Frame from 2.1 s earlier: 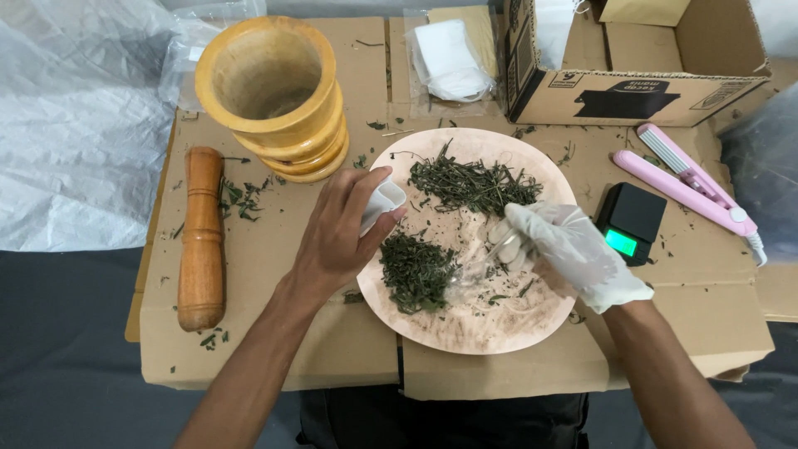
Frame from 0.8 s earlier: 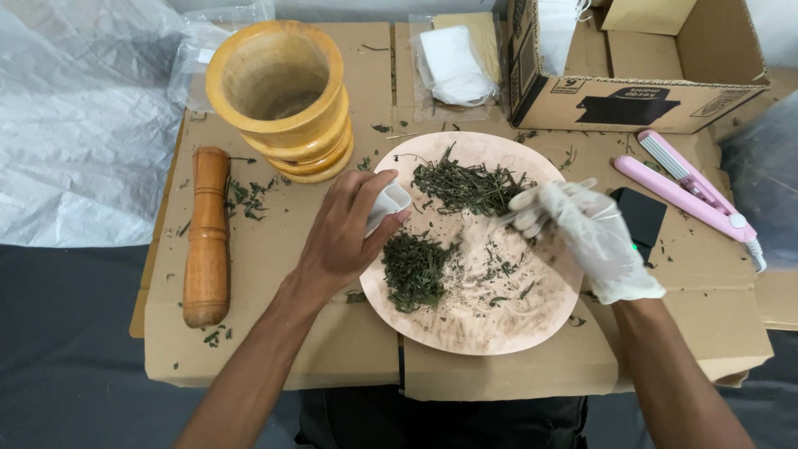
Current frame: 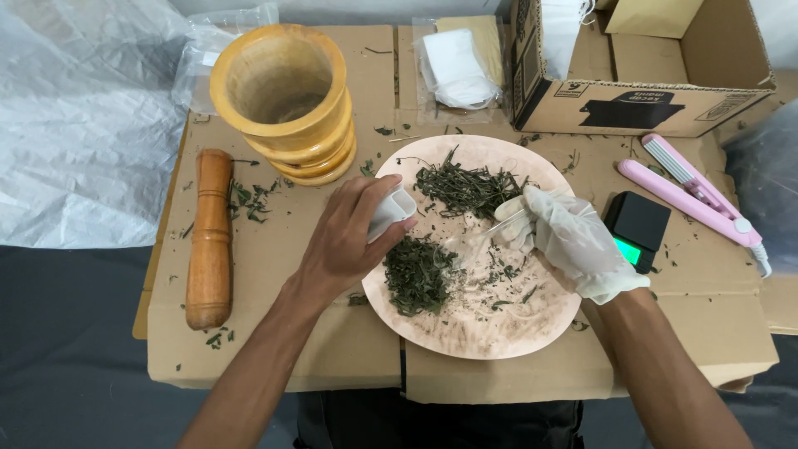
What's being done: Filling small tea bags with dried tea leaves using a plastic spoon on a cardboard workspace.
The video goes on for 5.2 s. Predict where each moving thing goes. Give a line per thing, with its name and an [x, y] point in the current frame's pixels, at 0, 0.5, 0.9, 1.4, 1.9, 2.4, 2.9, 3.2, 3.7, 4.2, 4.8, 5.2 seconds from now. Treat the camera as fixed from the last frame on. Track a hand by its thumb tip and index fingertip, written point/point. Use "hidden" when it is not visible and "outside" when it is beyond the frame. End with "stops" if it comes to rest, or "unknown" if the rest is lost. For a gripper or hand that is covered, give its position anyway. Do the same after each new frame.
small white tea bag: [393, 211] [393, 214] [395, 215] [389, 215] [392, 220] [389, 231] [383, 230] [384, 228] [385, 230] [387, 232] [382, 229] [384, 226]
clear plastic spoon: [496, 229] [510, 214] [499, 177] [479, 191] [457, 187] [429, 190] [462, 183] [489, 182] [475, 186] [415, 198] [456, 188] [481, 181]
left hand: [409, 223]/[400, 178] [415, 229]/[401, 181] [418, 233]/[404, 181] [412, 226]/[399, 175] [421, 234]/[408, 184] [424, 236]/[411, 192] [419, 234]/[405, 191] [418, 234]/[405, 192] [419, 236]/[405, 191] [423, 238]/[407, 194] [415, 231]/[400, 185] [418, 233]/[398, 186]
right hand: [518, 187]/[509, 212] [553, 165]/[543, 190] [547, 139]/[522, 153] [524, 159]/[501, 180] [481, 148]/[460, 173] [435, 168]/[428, 198] [492, 149]/[469, 173] [537, 127]/[498, 160] [500, 141]/[478, 176] [425, 179]/[412, 193] [456, 165]/[439, 172] [510, 134]/[486, 167]

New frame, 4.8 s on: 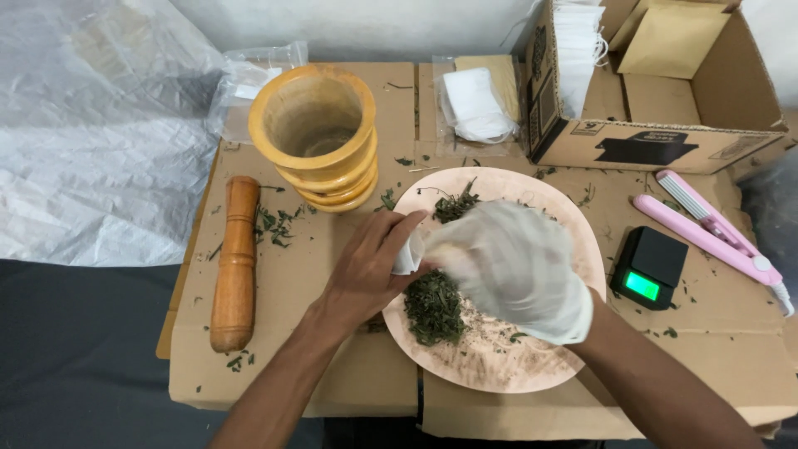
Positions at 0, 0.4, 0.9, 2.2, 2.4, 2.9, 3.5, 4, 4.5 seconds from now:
clear plastic spoon: [481, 218] [503, 212] [473, 225] [472, 242] [479, 235] [488, 231] [490, 232] [501, 213] [500, 214]
left hand: [438, 259]/[425, 214] [441, 260]/[423, 215] [440, 249]/[424, 206] [437, 242]/[425, 206] [437, 242]/[422, 203] [438, 245]/[426, 208] [439, 247]/[431, 217] [439, 246]/[426, 215] [440, 255]/[429, 217]
right hand: [482, 198]/[463, 203] [533, 169]/[508, 199] [499, 196]/[478, 210] [498, 193]/[482, 220] [504, 184]/[483, 208] [521, 177]/[495, 205] [520, 174]/[490, 198] [543, 165]/[509, 195] [455, 233]/[437, 231]

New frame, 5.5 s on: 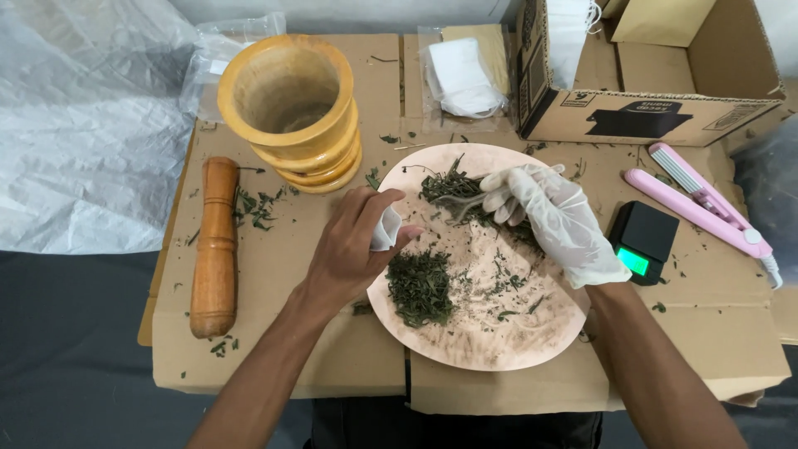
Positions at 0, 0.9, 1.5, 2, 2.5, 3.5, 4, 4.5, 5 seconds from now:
clear plastic spoon: [480, 200] [493, 227] [517, 220] [506, 223] [513, 214] [524, 224] [499, 220] [494, 231] [472, 249]
left hand: [419, 230]/[404, 196] [412, 225]/[398, 193] [413, 225]/[397, 193] [412, 225]/[398, 194] [411, 226]/[397, 193] [411, 226]/[397, 194] [416, 229]/[400, 195] [434, 253]/[401, 194] [433, 242]/[406, 197]
right hand: [506, 170]/[483, 183] [519, 191]/[496, 207] [546, 172]/[525, 197] [521, 179]/[506, 207] [540, 169]/[520, 193] [524, 179]/[511, 202] [518, 176]/[503, 205] [505, 190]/[494, 221] [491, 207]/[494, 235]

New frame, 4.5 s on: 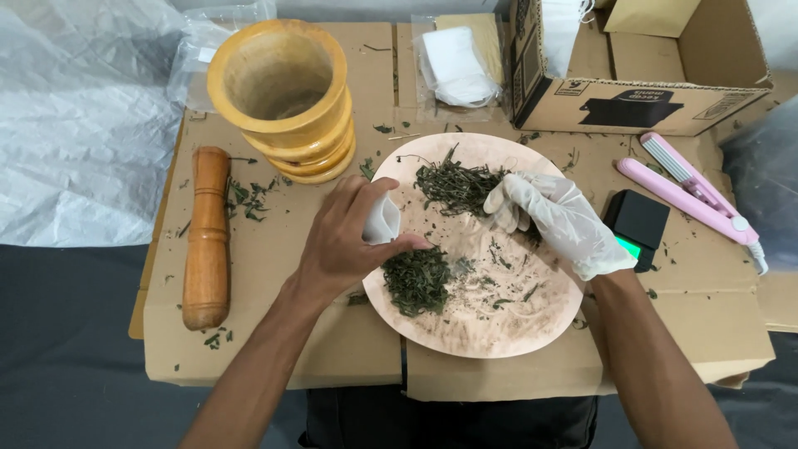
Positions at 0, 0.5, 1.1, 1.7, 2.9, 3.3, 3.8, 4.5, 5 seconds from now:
small white tea bag: [382, 221] [385, 223] [383, 223] [391, 239] stops
clear plastic spoon: [489, 222] [467, 240] [493, 215] [486, 194] [472, 206] stops
left hand: [430, 245]/[396, 186] [428, 234]/[401, 188] [419, 226]/[399, 190] [417, 230]/[416, 214] [406, 228]/[416, 220] [404, 236]/[416, 229] [401, 237]/[414, 229] [408, 231]/[417, 222] [392, 243]/[420, 234]
right hand: [500, 181]/[489, 212] [485, 199]/[489, 226] [516, 172]/[499, 189] [522, 160]/[496, 182] [505, 175]/[480, 198] [507, 172]/[480, 186] stops

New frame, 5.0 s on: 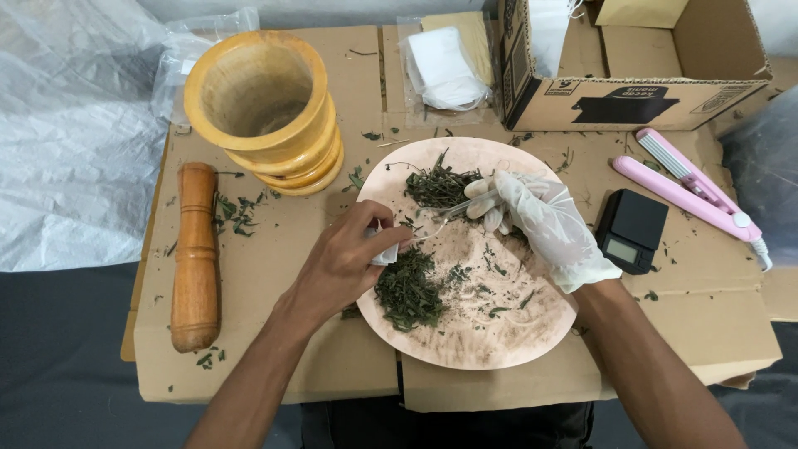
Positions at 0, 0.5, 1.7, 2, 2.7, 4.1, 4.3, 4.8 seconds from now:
small white tea bag: [383, 248] [379, 248] [364, 231] [362, 227] [361, 226] [359, 224] stops
clear plastic spoon: [461, 208] [463, 205] [490, 181] [463, 201] [449, 221] [396, 192] [397, 199] [484, 201]
left hand: [383, 250]/[410, 241] [382, 247]/[409, 241] [390, 216]/[390, 210] [384, 213]/[385, 196] [387, 214]/[380, 174] [390, 226]/[358, 169] [391, 215]/[367, 186] [390, 209]/[371, 190]
right hand: [496, 175]/[468, 189] [496, 172]/[472, 188] [536, 143]/[507, 168] [482, 173]/[466, 196] [469, 188]/[457, 211] [410, 206]/[394, 197] [416, 203]/[397, 191] [509, 174]/[490, 188]

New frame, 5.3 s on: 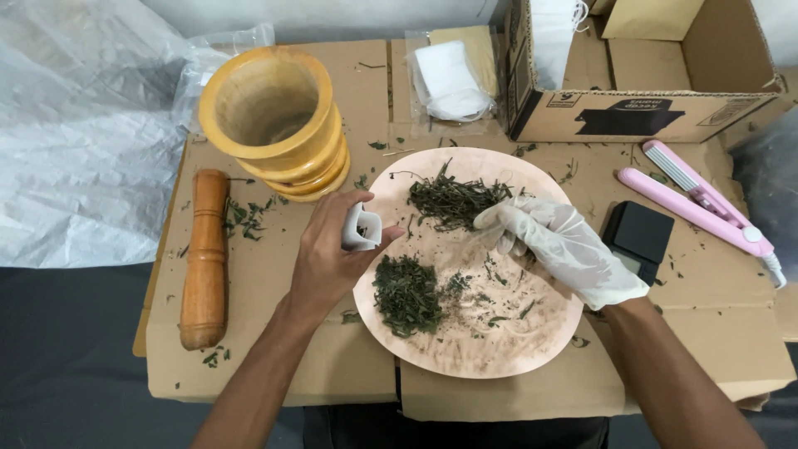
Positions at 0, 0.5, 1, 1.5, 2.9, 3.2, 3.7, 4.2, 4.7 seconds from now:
small white tea bag: [362, 228] [364, 238] [370, 238] [371, 236] [373, 241] [373, 239] [373, 240] [372, 241] [366, 246]
clear plastic spoon: [480, 244] [475, 258] [465, 272] [470, 262] [482, 198] [451, 202] [448, 209] [397, 228] hidden
left hand: [401, 231]/[369, 196] [399, 235]/[381, 208] [403, 235]/[385, 212] [404, 234]/[386, 211] [398, 237]/[386, 215] [392, 242]/[388, 206] [390, 243]/[389, 209] [391, 245]/[383, 212] [392, 242]/[378, 227]
right hand: [495, 199]/[486, 231] [491, 210]/[493, 247] [466, 227]/[467, 241] [496, 213]/[493, 229] [538, 158]/[499, 179] [495, 164]/[469, 181] [483, 172]/[458, 192] [405, 231]/[395, 226] [383, 237]/[384, 239]

